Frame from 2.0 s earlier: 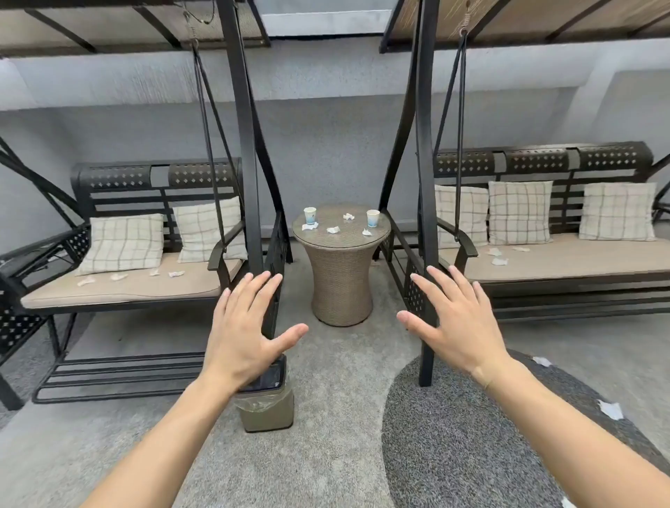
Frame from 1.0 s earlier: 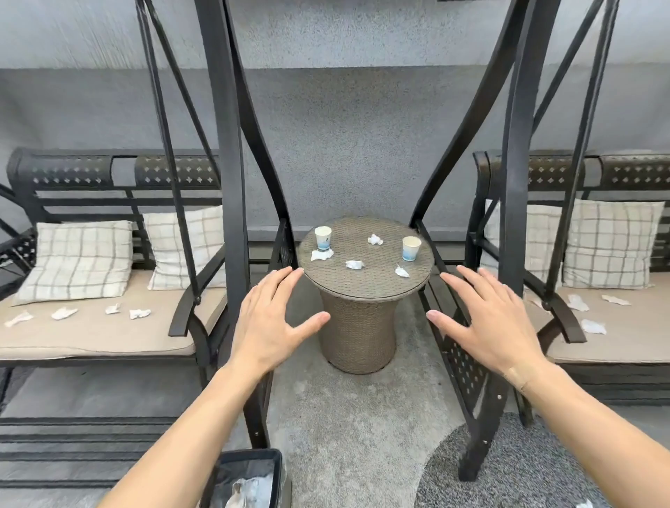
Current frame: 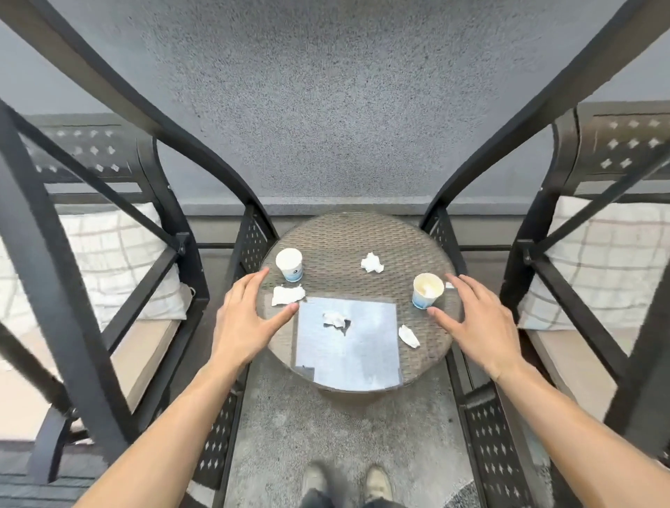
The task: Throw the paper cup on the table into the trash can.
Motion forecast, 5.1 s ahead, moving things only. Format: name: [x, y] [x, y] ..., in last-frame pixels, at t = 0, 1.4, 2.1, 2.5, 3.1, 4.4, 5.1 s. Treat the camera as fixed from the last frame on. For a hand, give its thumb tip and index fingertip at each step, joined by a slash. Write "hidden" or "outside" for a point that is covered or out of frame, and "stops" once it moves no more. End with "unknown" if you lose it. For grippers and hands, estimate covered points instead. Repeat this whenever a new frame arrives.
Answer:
blue and white paper cup: [290, 264] [291, 259] [277, 257] [217, 309] outside outside outside
paper cup with tissue inside: [426, 290] [421, 281] [394, 245] [317, 263] [94, 441] outside outside
left hand: [295, 302]/[266, 264] [301, 266]/[284, 248] [289, 268]/[259, 241] [235, 322]/[186, 292] outside outside outside
right hand: [431, 308]/[450, 273] [407, 282]/[434, 266] [383, 254]/[402, 219] [304, 285]/[309, 236] [75, 490]/[54, 416] outside outside

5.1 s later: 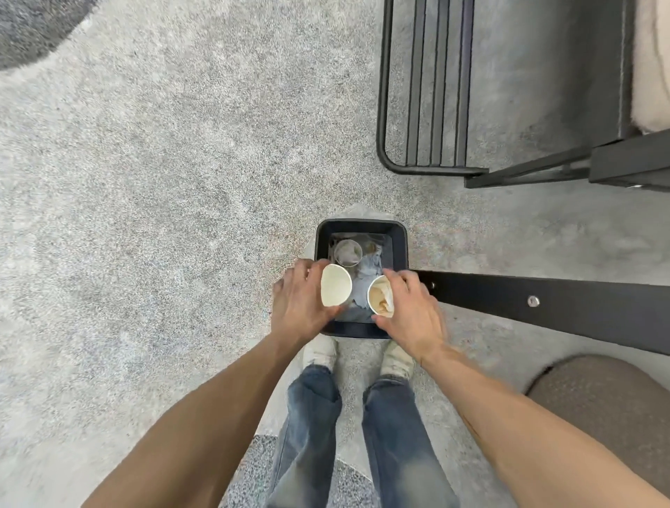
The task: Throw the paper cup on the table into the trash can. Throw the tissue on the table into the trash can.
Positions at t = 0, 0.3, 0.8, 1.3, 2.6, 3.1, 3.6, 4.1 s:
blue and white paper cup: [336, 286] [346, 285] [348, 277] [348, 277] hidden hidden hidden hidden
paper cup with tissue inside: [381, 296] [370, 296] [365, 295] [365, 295] hidden hidden hidden hidden
left hand: [343, 306]/[326, 263] [344, 306]/[338, 262] [353, 298]/[344, 254] [372, 270]/[352, 187] unknown
right hand: [373, 316]/[385, 271] [369, 314]/[372, 272] [368, 306]/[375, 263] [392, 271]/[421, 205] unknown

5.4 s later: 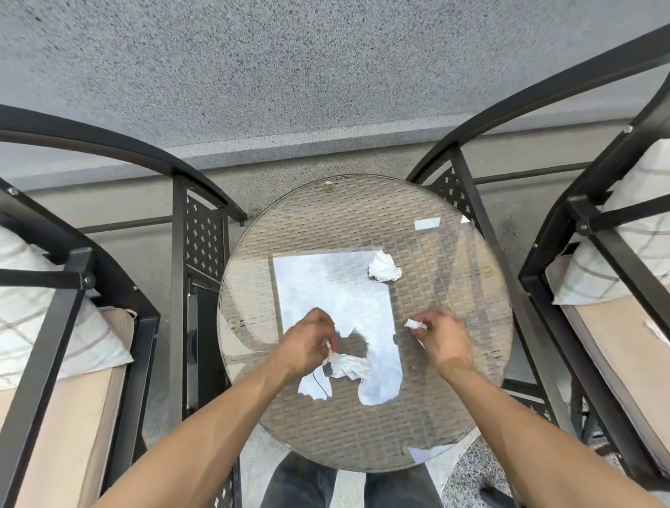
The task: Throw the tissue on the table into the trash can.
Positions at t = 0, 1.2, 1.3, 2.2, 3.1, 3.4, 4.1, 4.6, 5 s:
crumpled white tissue: [349, 366] [324, 343] [308, 325] [223, 475] hidden hidden outside outside outside
crumpled white tissue: [384, 267] [379, 293] [378, 285] [334, 411] hidden hidden outside outside outside
left hand: [322, 348]/[337, 352] [307, 344]/[322, 329] [293, 328]/[312, 312] [212, 464]/[223, 449] unknown
right hand: [413, 325]/[410, 317] [383, 295]/[375, 282] [379, 288]/[372, 281] [328, 412]/[312, 403] outside outside outside outside outside

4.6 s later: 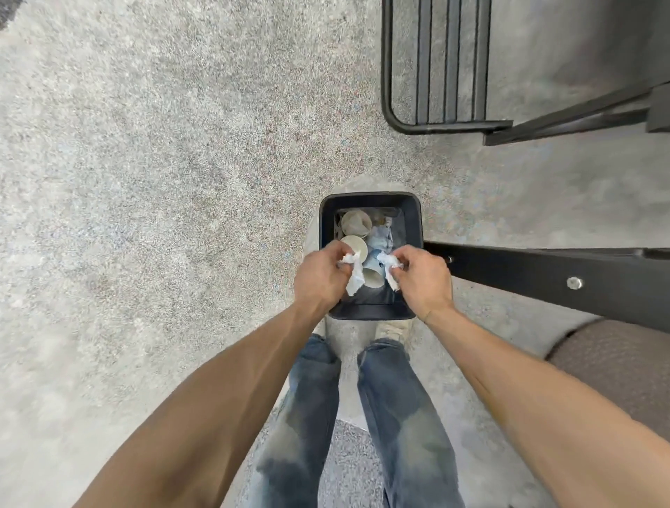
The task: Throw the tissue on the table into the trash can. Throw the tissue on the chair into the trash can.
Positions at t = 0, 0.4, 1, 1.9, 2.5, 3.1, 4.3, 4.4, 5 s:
crumpled white tissue: [353, 271] [353, 270] [350, 332] hidden hidden hidden hidden hidden hidden
crumpled white tissue: [389, 268] [381, 264] [396, 285] hidden hidden hidden hidden hidden hidden
left hand: [346, 265]/[351, 254] [349, 273]/[350, 260] [344, 224]/[340, 170] unknown
right hand: [392, 268]/[390, 257] [394, 274]/[392, 256] [433, 232]/[453, 159] unknown

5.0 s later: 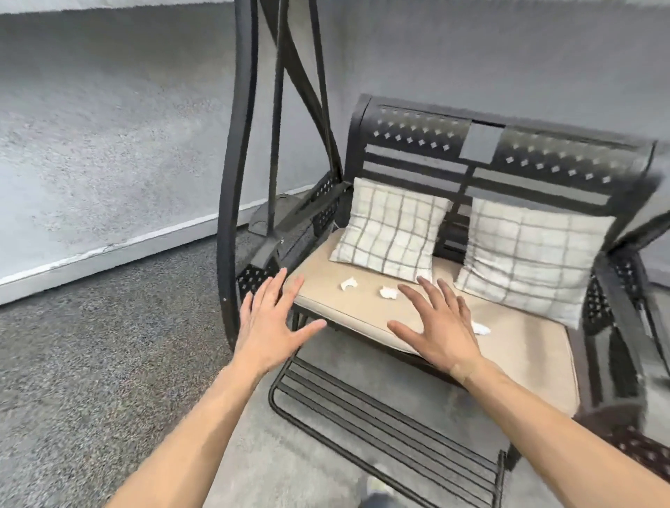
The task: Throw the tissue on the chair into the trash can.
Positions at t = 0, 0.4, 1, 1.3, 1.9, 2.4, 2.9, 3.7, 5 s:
crumpled white tissue: [349, 283] [349, 283] [349, 283] [349, 283] [349, 283] [352, 285] [372, 286] hidden hidden
crumpled white tissue: [388, 292] [388, 292] [388, 292] [388, 292] [388, 292] [391, 291] [416, 298] hidden hidden
crumpled white tissue: [439, 307] [439, 307] [439, 307] [439, 307] [439, 307] [439, 307] [439, 307] [441, 310] [488, 286]
crumpled white tissue: [481, 329] [481, 329] [481, 329] [481, 329] [481, 329] [481, 329] [481, 329] [473, 323] [537, 321]
left hand: [325, 317]/[306, 271] [372, 251]/[361, 217] [374, 231]/[366, 213] [361, 245]/[358, 230] [348, 286]/[353, 274] [344, 285]/[353, 286] [369, 285]/[371, 286] [434, 313]/[436, 313] [482, 288]/[490, 284]
right hand: [395, 320]/[407, 284] [433, 265]/[447, 242] [432, 250]/[446, 236] [410, 254]/[424, 243] [384, 294]/[391, 280] [388, 297]/[387, 294] [417, 299]/[413, 298] [476, 329]/[473, 328] [538, 323]/[542, 320]

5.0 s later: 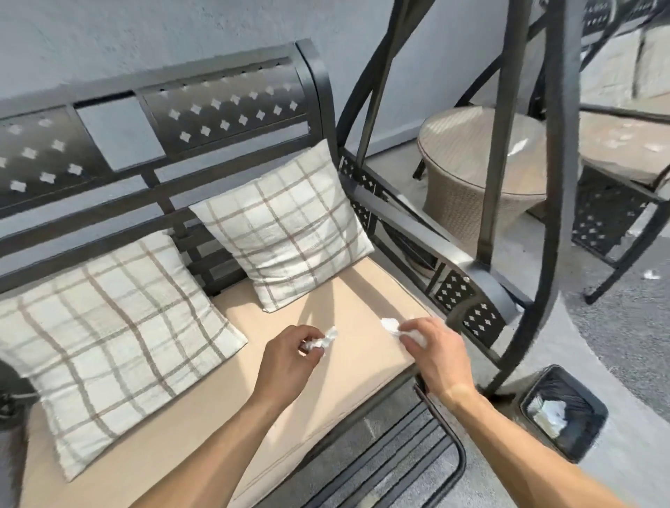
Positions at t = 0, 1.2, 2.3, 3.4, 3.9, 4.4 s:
crumpled white tissue: [323, 339] outside outside [563, 399] [553, 400] [553, 400]
crumpled white tissue: [398, 329] outside outside [594, 399] [581, 403] [581, 403]
left hand: [321, 349]/[326, 339] outside outside [570, 403]/[566, 395] [565, 408]/[557, 396] [648, 368]/[639, 353]
right hand: [406, 335]/[404, 327] outside outside [603, 412]/[600, 406] [595, 420]/[592, 405] outside

